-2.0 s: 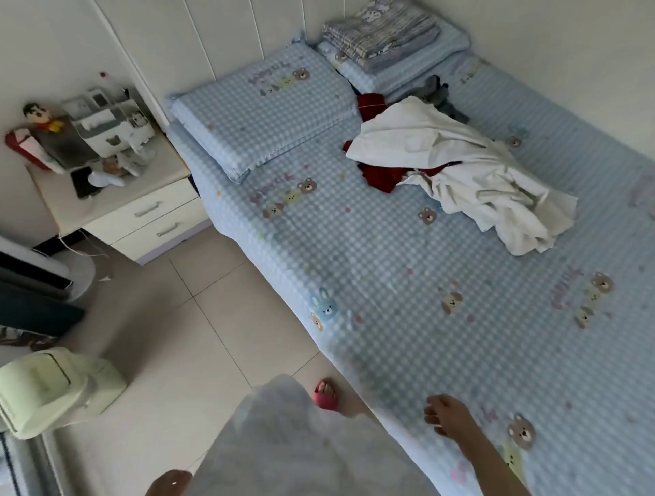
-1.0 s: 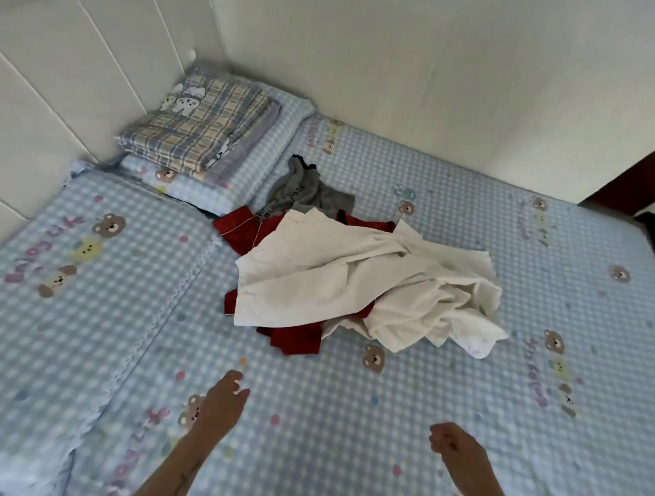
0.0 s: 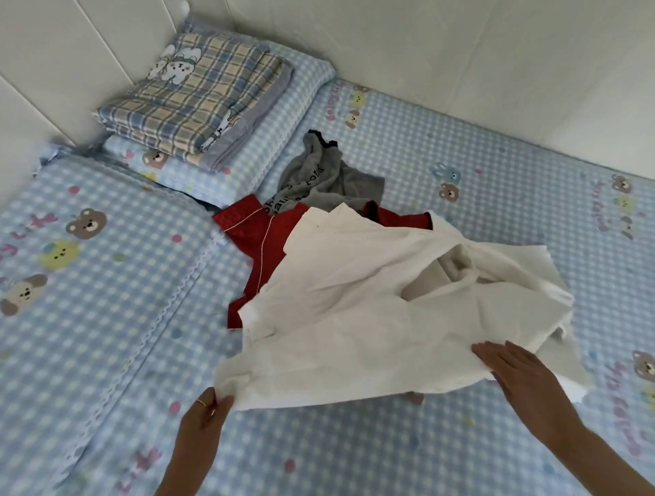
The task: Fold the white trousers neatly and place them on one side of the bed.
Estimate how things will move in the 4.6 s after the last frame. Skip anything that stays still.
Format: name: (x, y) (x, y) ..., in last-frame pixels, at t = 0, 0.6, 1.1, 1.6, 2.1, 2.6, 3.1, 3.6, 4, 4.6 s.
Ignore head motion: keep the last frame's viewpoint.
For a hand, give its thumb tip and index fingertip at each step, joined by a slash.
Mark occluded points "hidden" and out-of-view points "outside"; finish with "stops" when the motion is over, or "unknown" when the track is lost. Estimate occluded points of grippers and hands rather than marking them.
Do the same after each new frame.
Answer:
white trousers: (389, 337) outside (372, 449) outside outside outside outside outside outside outside
left hand: (231, 401)/(231, 406) outside outside outside outside outside outside outside outside outside
right hand: (494, 364)/(483, 351) outside outside outside outside outside outside outside outside outside

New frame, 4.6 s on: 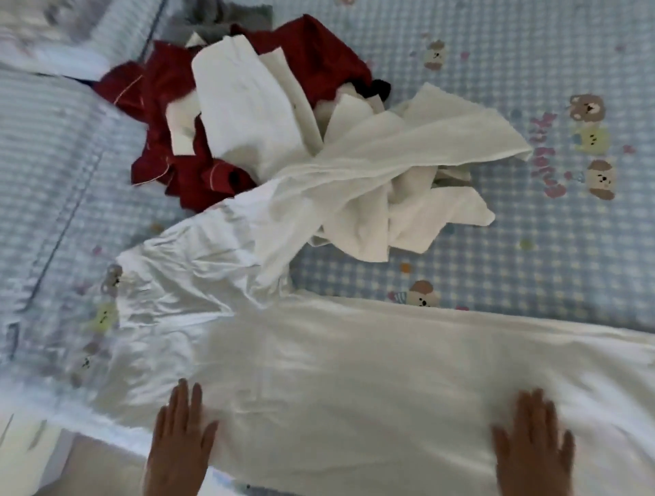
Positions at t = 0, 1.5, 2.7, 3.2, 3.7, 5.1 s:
white trousers: (338, 358) (345, 380) (375, 382) (386, 385) (374, 377) (388, 373)
left hand: (210, 408)/(196, 377) (94, 396)/(137, 402) (374, 425)/(389, 414) (391, 493)/(403, 487) outside (629, 404)/(600, 365)
right hand: (494, 411)/(514, 385) (338, 478)/(300, 385) (573, 283)/(573, 287) outside outside outside

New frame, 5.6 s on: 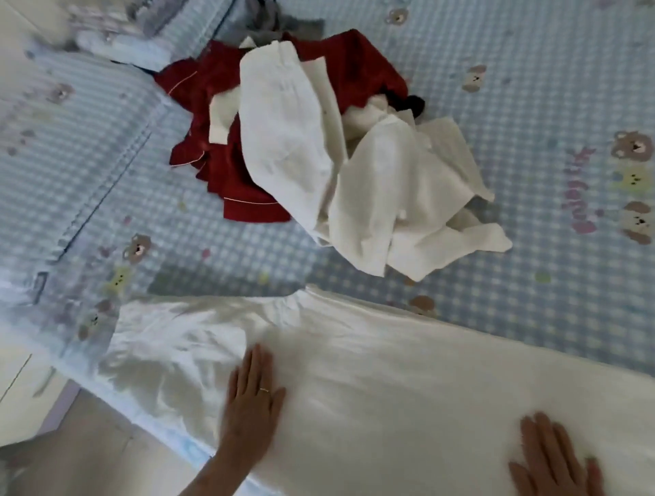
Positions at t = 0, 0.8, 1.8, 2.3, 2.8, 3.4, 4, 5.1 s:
white trousers: (379, 394) (321, 352) (438, 417) (489, 451) (493, 455) (493, 455) outside (381, 415)
left hand: (282, 381)/(268, 358) (137, 354)/(131, 343) (248, 454)/(270, 404) (266, 455)/(310, 413) (354, 458)/(385, 409) (466, 418)/(465, 378) outside (281, 294)/(305, 296)
right hand: (519, 446)/(526, 401) (134, 343)/(146, 304) (399, 394)/(399, 399) (450, 426)/(449, 437) (428, 418)/(449, 388) (536, 452)/(550, 416) outside (267, 405)/(290, 367)

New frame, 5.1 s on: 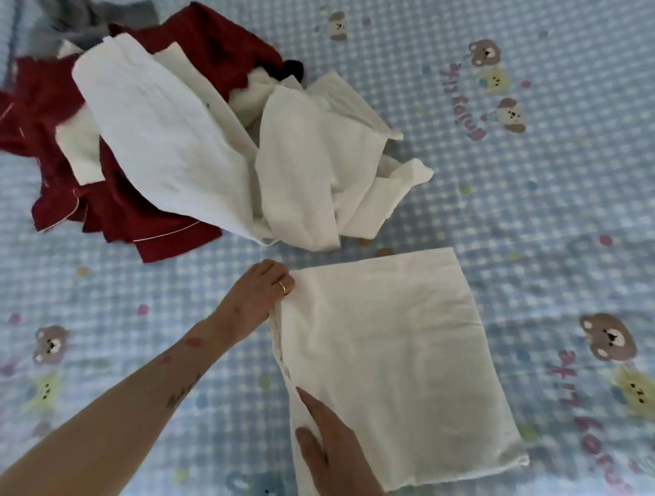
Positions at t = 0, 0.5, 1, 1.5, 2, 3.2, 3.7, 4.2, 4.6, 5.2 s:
white trousers: (394, 368) (376, 369) (477, 352) outside (637, 273) stops
white trousers with metal buttons: (246, 164) (246, 164) (246, 164) (246, 164) (246, 164) (303, 301) (295, 317) (273, 365) (285, 361) (346, 367)
left hand: (254, 311)/(279, 302) (312, 369)/(299, 337) (392, 365)/(358, 336) (610, 343)/(579, 307) (397, 335)/(380, 333) (28, 420)/(25, 431) (176, 350)/(174, 324) (225, 479)/(238, 490) (284, 438)/(277, 449) (488, 270)/(489, 272)
right hand: (297, 423)/(300, 375) (436, 350)/(435, 319) (591, 330)/(596, 325) outside (527, 267)/(519, 239) (190, 430)/(192, 394) (315, 248)/(325, 249) (477, 390)/(474, 415) (602, 387)/(600, 392) outside

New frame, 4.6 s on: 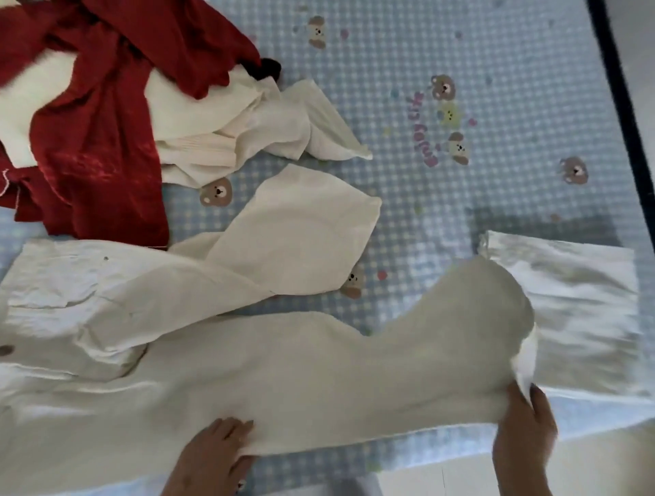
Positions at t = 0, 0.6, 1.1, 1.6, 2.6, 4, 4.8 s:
white trousers with metal buttons: (241, 353) (308, 357) (257, 344) (265, 330) (206, 319) (241, 375) (248, 360)
left hand: (263, 431)/(250, 440) (433, 282)/(433, 284) (323, 367)/(303, 343) (3, 440)/outside outside (73, 461)/(99, 447) (121, 459)/(143, 432)
right hand: (504, 376)/(502, 378) (568, 395)/(556, 394) (506, 366)/(518, 357) (165, 293)/(166, 272) (40, 265)/(56, 236) (183, 297)/(189, 295) (456, 333)/(460, 340)

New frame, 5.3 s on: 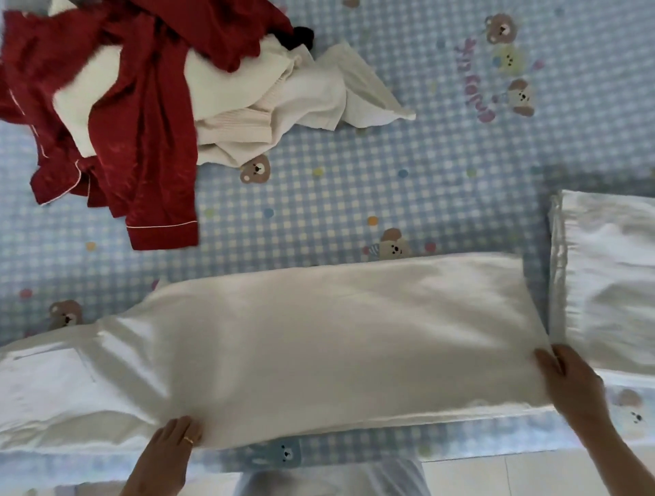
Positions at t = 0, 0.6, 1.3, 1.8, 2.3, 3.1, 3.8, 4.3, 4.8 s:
white trousers with metal buttons: (281, 358) (312, 338) (346, 319) (314, 336) (314, 336) (291, 302) (320, 318) (374, 324) (327, 336)
left hand: (179, 462)/(197, 430) (479, 281)/(478, 251) (548, 240)/(544, 235) (331, 354)/(310, 325) (172, 412)/(165, 398) (12, 388)/outside (74, 423)/(24, 400) (174, 409)/(175, 398) outside
right hand: (534, 351)/(541, 361) (550, 383)/(554, 386) (608, 352)/(616, 364) (422, 327)/(417, 300) (201, 358)/(178, 331) (55, 350)/(47, 320) (18, 362)/(17, 366) (270, 326)/(270, 328) (33, 366)/(14, 385)

